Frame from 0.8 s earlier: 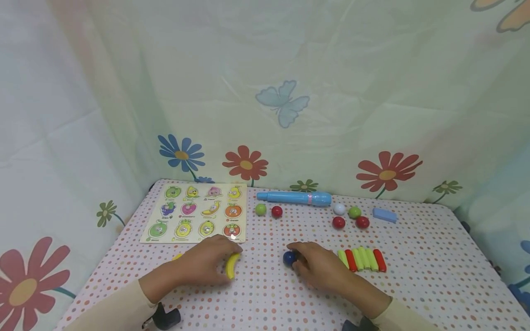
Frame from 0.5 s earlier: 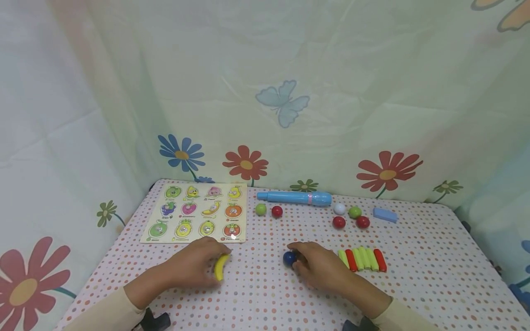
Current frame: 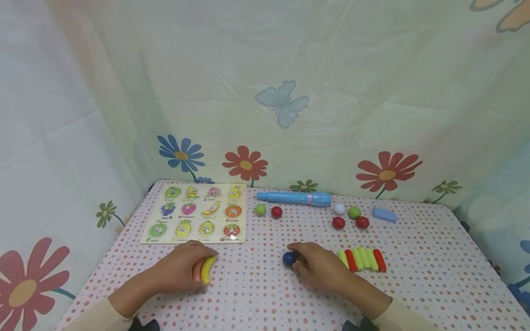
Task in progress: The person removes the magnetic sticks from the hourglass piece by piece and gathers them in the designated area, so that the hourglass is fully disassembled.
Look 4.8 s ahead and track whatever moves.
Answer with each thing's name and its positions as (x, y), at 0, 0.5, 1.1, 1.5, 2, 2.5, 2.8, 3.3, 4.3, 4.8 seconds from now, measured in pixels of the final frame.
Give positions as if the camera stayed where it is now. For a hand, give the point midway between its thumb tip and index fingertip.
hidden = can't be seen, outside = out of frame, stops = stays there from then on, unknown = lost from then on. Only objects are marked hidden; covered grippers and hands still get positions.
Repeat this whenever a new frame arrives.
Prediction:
dark blue magnetic ball: (289, 258) (288, 260) (289, 259) (289, 261) (291, 261) (290, 261) (290, 262) (290, 260) (294, 232) (294, 212)
left hand: (223, 271) (222, 272) (243, 271) (266, 280) (274, 285) (293, 288) (308, 300) (307, 302) (313, 295) (308, 294)
right hand: (302, 259) (303, 258) (300, 259) (299, 264) (298, 261) (303, 258) (302, 258) (303, 256) (306, 232) (307, 211)

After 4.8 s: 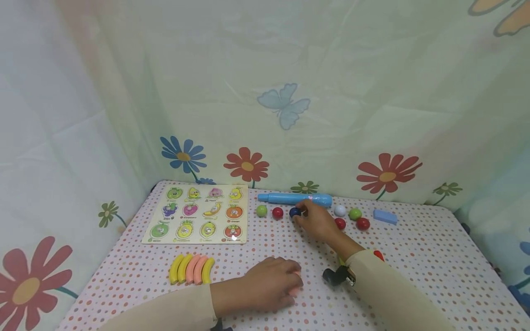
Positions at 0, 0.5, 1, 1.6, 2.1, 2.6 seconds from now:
pink curved magnetic stick: (296, 283) (291, 283) (290, 280) (283, 282) (272, 280) (245, 272)
left hand: (308, 294) (304, 290) (305, 287) (297, 284) (289, 279) (263, 272)
right hand: (308, 212) (309, 210) (312, 212) (316, 216) (316, 224) (325, 232)

